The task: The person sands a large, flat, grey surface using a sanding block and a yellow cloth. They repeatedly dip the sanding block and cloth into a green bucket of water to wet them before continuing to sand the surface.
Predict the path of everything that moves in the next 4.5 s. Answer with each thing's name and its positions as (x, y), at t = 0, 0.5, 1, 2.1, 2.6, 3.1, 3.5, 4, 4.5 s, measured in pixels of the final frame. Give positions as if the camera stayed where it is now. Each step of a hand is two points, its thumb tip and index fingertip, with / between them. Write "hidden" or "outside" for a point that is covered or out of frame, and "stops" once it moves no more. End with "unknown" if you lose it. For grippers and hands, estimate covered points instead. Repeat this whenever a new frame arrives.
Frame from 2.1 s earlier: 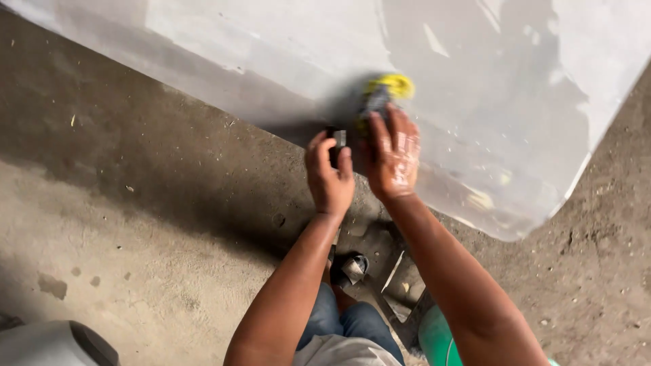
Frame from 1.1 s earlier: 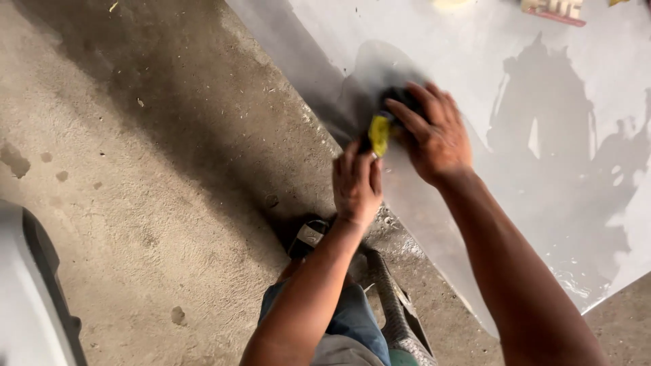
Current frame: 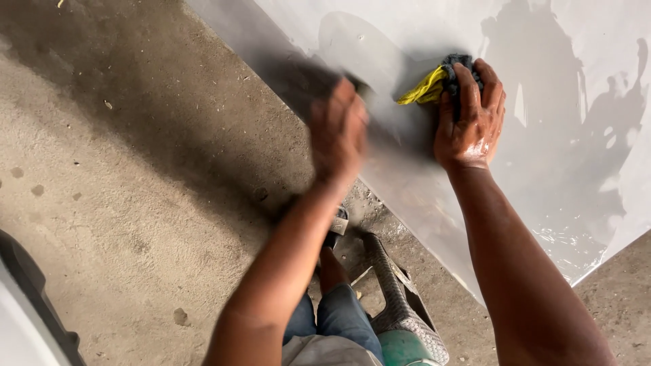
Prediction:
small dark sanding block: (353, 90) (326, 70) (288, 72) (285, 74) (325, 100) (366, 127) (393, 145) (348, 56) (298, 63)
yellow and grey cloth: (446, 81) (444, 80) (484, 44) (493, 21) (491, 24) (500, 2) (438, 37) (430, 41) (403, 85)
left hand: (361, 109)/(360, 97) (336, 85)/(328, 76) (295, 79)/(290, 77) (300, 81)/(289, 85) (337, 111)/(326, 107) (372, 143)/(374, 134) (400, 157)/(407, 150) (364, 80)/(352, 65) (315, 72)/(302, 65)
right hand: (446, 96)/(455, 66) (450, 95)/(457, 64) (489, 59)/(500, 34) (499, 48)/(510, 13) (499, 47)/(508, 16) (508, 27)/outside (436, 56)/(454, 31) (423, 67)/(439, 52) (409, 114)/(403, 87)

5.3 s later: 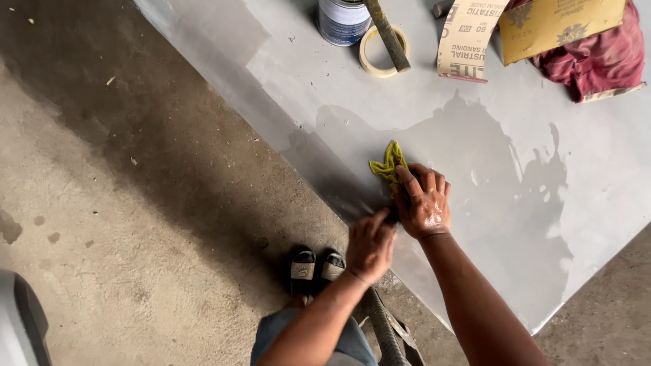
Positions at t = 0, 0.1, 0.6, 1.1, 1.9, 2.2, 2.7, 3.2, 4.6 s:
small dark sanding block: (388, 217) (366, 186) (384, 225) (356, 200) (337, 249) (341, 292) (318, 265) (321, 248) (340, 243)
yellow and grey cloth: (395, 171) (395, 171) (392, 175) (389, 180) (385, 276) (384, 291) (386, 304) (397, 294) (405, 225)
left hand: (394, 233)/(390, 229) (371, 199)/(371, 192) (380, 238)/(381, 229) (361, 212)/(360, 202) (339, 265)/(341, 254) (348, 311)/(347, 297) (328, 276)/(321, 270) (330, 255)/(322, 249) (348, 251)/(339, 242)
right hand: (396, 191)/(398, 168) (394, 189)/(399, 166) (394, 193)/(397, 170) (389, 200)/(395, 180) (380, 295)/(389, 276) (380, 311)/(388, 291) (383, 325)/(391, 304) (394, 316)/(403, 295) (405, 247)/(413, 225)

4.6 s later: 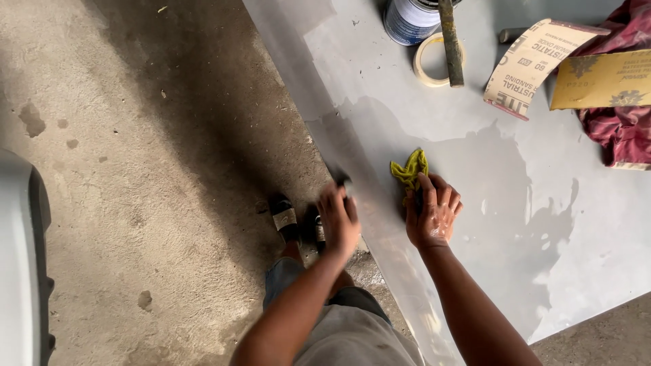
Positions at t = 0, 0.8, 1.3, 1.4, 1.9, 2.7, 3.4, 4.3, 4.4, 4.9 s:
small dark sanding block: (343, 188) (330, 176) (342, 187) (319, 152) (335, 172) (301, 123) (319, 126) (375, 150) (344, 92) (362, 137)
yellow and grey cloth: (412, 174) (406, 170) (409, 162) (409, 162) (410, 158) (409, 158) (410, 156) (413, 153) (412, 153) (407, 153)
left hand: (351, 197)/(342, 187) (340, 181)/(332, 181) (352, 191)/(340, 187) (328, 153)/(318, 150) (344, 182)/(336, 174) (316, 131)/(303, 128) (329, 135)/(318, 127) (378, 170)/(380, 156) (351, 108)/(348, 94) (367, 154)/(366, 139)
right hand: (408, 196)/(420, 174) (405, 190)/(414, 170) (407, 185)/(419, 163) (407, 184)/(418, 161) (408, 181)/(419, 158) (408, 180)/(418, 158) (410, 178)/(420, 155) (415, 174)/(424, 152) (416, 174)/(423, 153) (409, 173)/(417, 151)

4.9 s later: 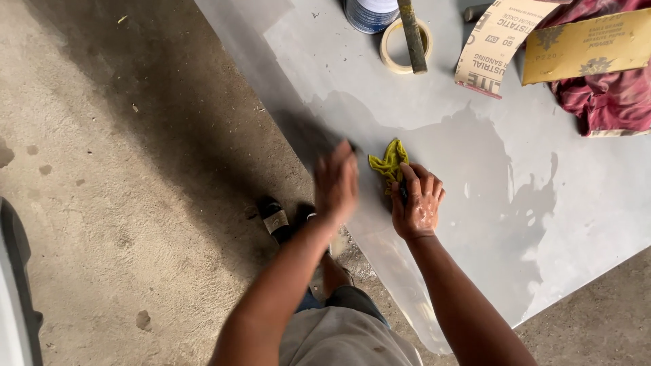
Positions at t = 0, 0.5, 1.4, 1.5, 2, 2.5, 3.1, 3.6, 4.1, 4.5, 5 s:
small dark sanding block: (349, 150) (370, 194) (326, 124) (356, 182) (306, 140) (317, 225) (298, 165) (290, 136) (292, 127) (318, 197) (336, 238)
yellow and grey cloth: (392, 166) (388, 163) (384, 168) (383, 164) (367, 188) (318, 155) (383, 233) (381, 224) stops
left hand: (354, 167)/(352, 152) (367, 211)/(369, 202) (332, 139)/(329, 129) (363, 199)/(363, 186) (317, 152)/(310, 142) (326, 237)/(319, 220) (307, 182)/(300, 168) (301, 153)/(296, 142) (299, 141)/(294, 130) (323, 214)/(319, 202) (338, 247)/(335, 238)
right hand: (395, 186)/(402, 164) (391, 183)/(398, 162) (387, 186)/(393, 166) (386, 184)/(394, 164) (363, 203)/(374, 188) (311, 174)/(309, 149) (370, 244)/(380, 229) (370, 227)/(380, 214) stops

